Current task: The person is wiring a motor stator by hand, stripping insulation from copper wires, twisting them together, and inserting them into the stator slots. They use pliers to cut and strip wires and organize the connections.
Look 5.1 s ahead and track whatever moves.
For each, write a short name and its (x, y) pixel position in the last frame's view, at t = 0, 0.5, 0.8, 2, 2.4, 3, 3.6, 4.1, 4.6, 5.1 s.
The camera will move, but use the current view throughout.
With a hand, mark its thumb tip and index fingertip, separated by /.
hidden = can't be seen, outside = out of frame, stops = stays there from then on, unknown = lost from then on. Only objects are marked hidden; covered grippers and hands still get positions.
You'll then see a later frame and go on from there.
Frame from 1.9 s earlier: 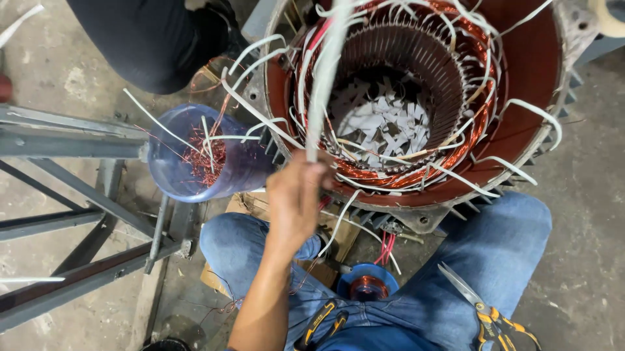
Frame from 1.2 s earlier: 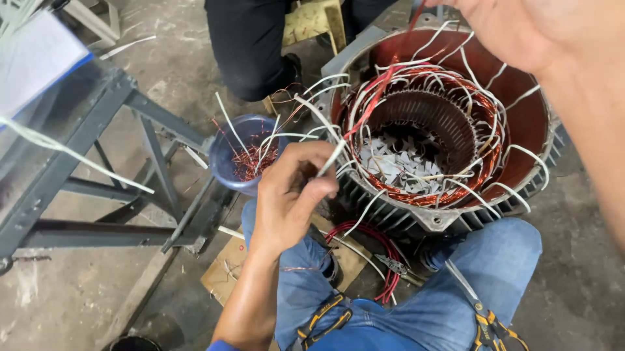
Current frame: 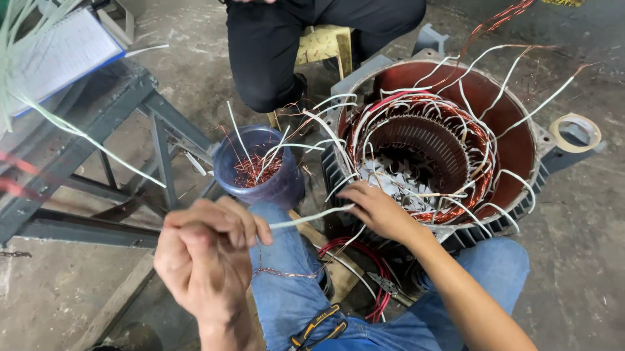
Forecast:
copper lead wire with white sleeve: (311, 217) (312, 212) (308, 201) (247, 255) (282, 167) (270, 187) (271, 213) (275, 215) (276, 215) (314, 190)
left hand: (191, 230)/(224, 227) (210, 235)/(242, 220) (196, 190)/(232, 204) (60, 296)/(62, 326) (171, 114)/(175, 118) (181, 169)/(185, 165) (177, 200)/(183, 198) (177, 211)/(185, 207) (184, 218)/(195, 216) (235, 210)/(254, 202)
right hand: (348, 208)/(338, 195) (358, 191)/(359, 184) (360, 198)/(361, 199) (372, 186)/(365, 179) (363, 202)/(364, 200) (338, 195)/(323, 184) (328, 217)/(314, 204) (336, 215)/(320, 202) (324, 214)/(310, 194) (340, 186)/(338, 182)

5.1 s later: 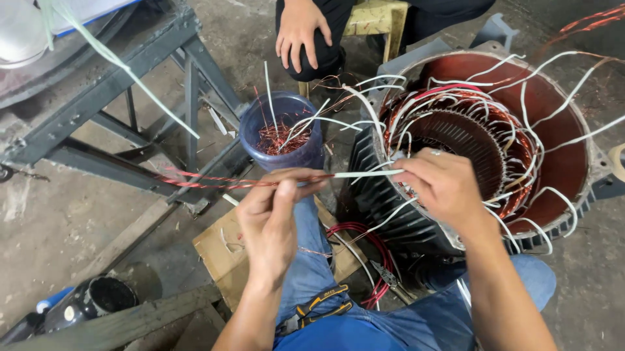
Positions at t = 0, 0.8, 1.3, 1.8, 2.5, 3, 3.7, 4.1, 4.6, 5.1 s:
copper lead wire with white sleeve: (369, 174) (462, 162) (540, 126) (468, 78) (454, 81) (447, 83) (438, 91) (433, 95) (431, 98) (423, 100)
left hand: (289, 179)/(308, 174) (423, 129)/(422, 87) (455, 189)/(460, 168) (387, 110)/(391, 105) (388, 107)/(397, 95) (390, 129)/(393, 118) (414, 112)/(402, 96) (420, 106)/(395, 101) (410, 112)/(396, 106) (380, 126)/(387, 133)
right hand: (393, 174)/(390, 169) (473, 101)/(461, 101) outside (561, 55)/(573, 55) (515, 72)/(515, 69) (489, 64)/(492, 62) (467, 84)/(467, 81) (469, 87)/(473, 87) (478, 95)/(480, 88) (474, 91)/(476, 86)

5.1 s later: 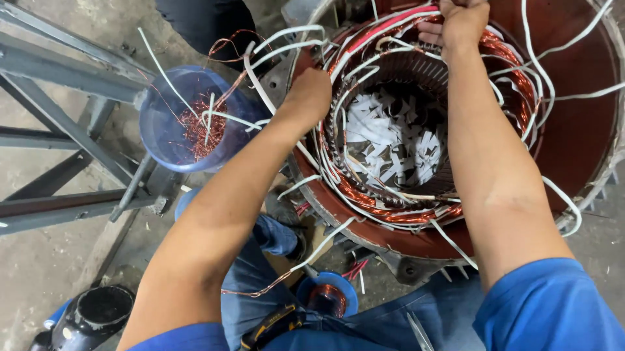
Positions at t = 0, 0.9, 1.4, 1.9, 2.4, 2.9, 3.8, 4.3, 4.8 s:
copper lead wire with white sleeve: (366, 39) (357, 49) (368, 26) (375, 26) (351, 35) (329, 37) (117, 119) (165, 70) (188, 142)
left hand: (307, 97)/(321, 102) (306, 141)/(312, 105) (310, 125)/(319, 83) (323, 114)/(328, 69) (333, 84)/(334, 70) (347, 28)/(347, 30) (175, 14)/(187, 18) (249, 47)/(205, 3) (224, 262)/(231, 251)
right hand: (446, 2)/outside outside (456, 0)/(468, 7) (456, 1)/(457, 8) (475, 23)/(470, 29) outside (305, 77)/outside (450, 237)/(502, 161) (493, 95)/(493, 35)

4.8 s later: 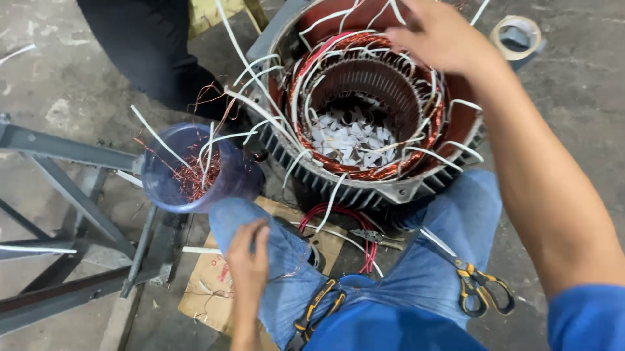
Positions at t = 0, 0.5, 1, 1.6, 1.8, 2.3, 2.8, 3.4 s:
left hand: (265, 229)/(267, 222) (346, 307)/(344, 271) (358, 268)/(355, 262) (333, 128)/(332, 111) (320, 117)/(316, 106) (335, 237)/(333, 233) (305, 238)/(304, 231) (350, 267)/(349, 267)
right hand: (392, 34)/(378, 7) (440, 275)/(469, 241) (456, 268)/(463, 250) (488, 171)/(488, 145) (477, 99)/(476, 86) (466, 85)/(463, 81) (469, 85)/(464, 81) (463, 298)/(486, 261)

